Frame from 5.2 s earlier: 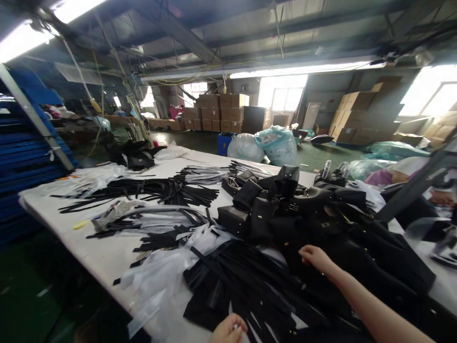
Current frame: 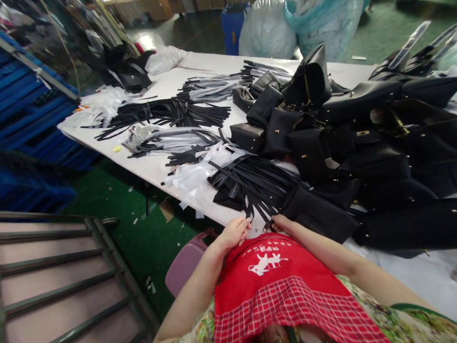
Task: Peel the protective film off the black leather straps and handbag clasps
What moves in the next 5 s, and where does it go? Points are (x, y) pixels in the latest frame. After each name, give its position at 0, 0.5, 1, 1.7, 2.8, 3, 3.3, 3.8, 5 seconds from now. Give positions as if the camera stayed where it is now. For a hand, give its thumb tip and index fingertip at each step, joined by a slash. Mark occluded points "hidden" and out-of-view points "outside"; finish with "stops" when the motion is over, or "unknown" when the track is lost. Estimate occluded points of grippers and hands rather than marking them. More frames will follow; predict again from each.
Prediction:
black leather handbag: (318, 214) (331, 209) (347, 204) (356, 202) (326, 215) (321, 211) (322, 214) (327, 214) (341, 212)
left hand: (250, 218)/(249, 228) (269, 207)/(268, 215) (275, 209)/(267, 221) (276, 211)/(267, 223) (291, 217)/(286, 226) (296, 219)/(293, 230) (315, 223)/(309, 236) (309, 225)/(306, 229) (322, 221)/(321, 221)
right hand: (265, 217)/(266, 218) (301, 206)/(296, 214) (382, 186)/(371, 194) (414, 189)/(375, 188) (343, 215)/(339, 212) (323, 221)/(320, 219) (317, 228)/(313, 223) (319, 223)/(296, 228) (330, 212)/(319, 232)

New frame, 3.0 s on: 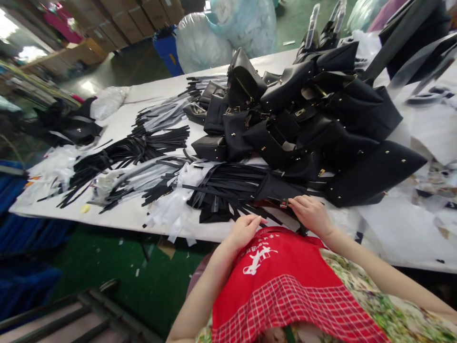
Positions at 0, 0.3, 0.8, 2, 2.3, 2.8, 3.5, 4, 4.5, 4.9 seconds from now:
black leather handbag: (286, 196) (286, 199) (291, 196) (304, 190) (304, 190) (302, 194) (301, 195) (299, 194) stops
left hand: (262, 215)/(267, 225) (280, 212)/(283, 224) (279, 214)/(280, 218) (289, 205)/(289, 205) (291, 211)/(287, 209) (281, 211)/(278, 214) (286, 210)/(282, 215) (284, 209)/(281, 213) (287, 205)/(285, 208) (280, 208)/(276, 211)
right hand: (290, 205)/(288, 203) (287, 213)/(284, 210) (285, 208)/(270, 221) (294, 193)/(292, 216) (295, 192)/(288, 210) (286, 196)/(276, 207) (278, 210)/(279, 219) (278, 210)/(282, 220) (286, 201)/(286, 216) (289, 196)/(283, 211)

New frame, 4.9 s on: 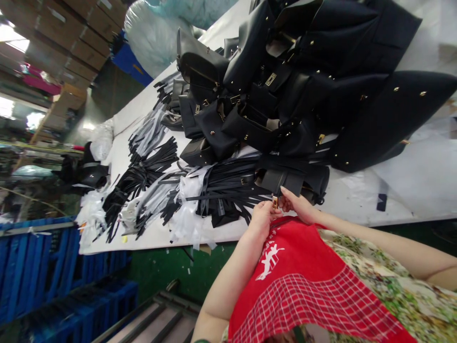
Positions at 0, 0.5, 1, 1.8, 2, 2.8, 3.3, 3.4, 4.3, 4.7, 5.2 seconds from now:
black leather handbag: (291, 179) (290, 182) (289, 182) (288, 183) (288, 182) (276, 184) (254, 201) (252, 204) (253, 210) (271, 205) (189, 88)
left hand: (275, 202)/(272, 207) (277, 204)/(270, 208) (273, 209)/(276, 210) (261, 207)/(265, 206) (256, 209)/(257, 217) (235, 220)/(243, 218) (256, 225)/(252, 213) (256, 224)/(253, 213) (244, 245)/(242, 245) (212, 248)/(217, 250) unknown
right hand: (281, 189)/(280, 205) (276, 192)/(277, 205) (274, 194)/(279, 210) (276, 191)/(272, 202) (281, 179)/(274, 187) (277, 179)/(286, 181) (265, 210)/(282, 209) (264, 212)/(282, 211) (264, 214)/(279, 214) (260, 198)/(272, 201) (148, 49)/(188, 55)

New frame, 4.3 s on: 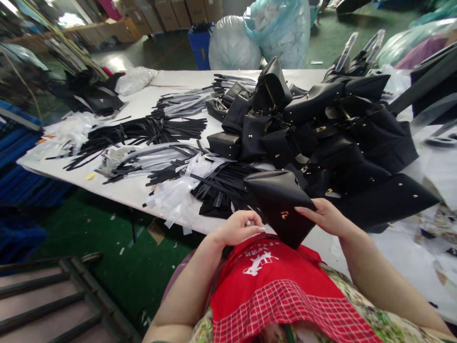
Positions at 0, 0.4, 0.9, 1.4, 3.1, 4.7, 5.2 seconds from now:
black leather handbag: (282, 205) (298, 209) (304, 98) (280, 85) hidden hidden hidden
left hand: (264, 228)/(258, 229) (232, 218)/(228, 224) unknown
right hand: (294, 211)/(300, 219) (293, 199)/(294, 209) (308, 64)/(316, 82) (267, 149)/(266, 148) unknown

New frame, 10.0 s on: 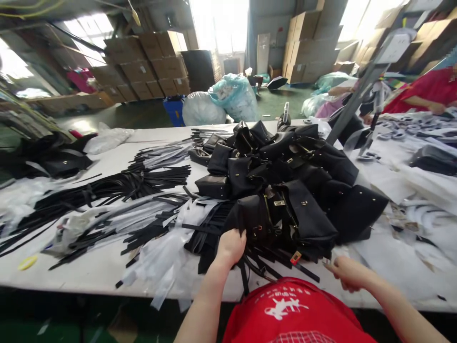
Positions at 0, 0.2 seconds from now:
left hand: (244, 230)/(243, 237) (258, 239)/(255, 243)
right hand: (320, 260)/(330, 264) (320, 253)/(313, 241)

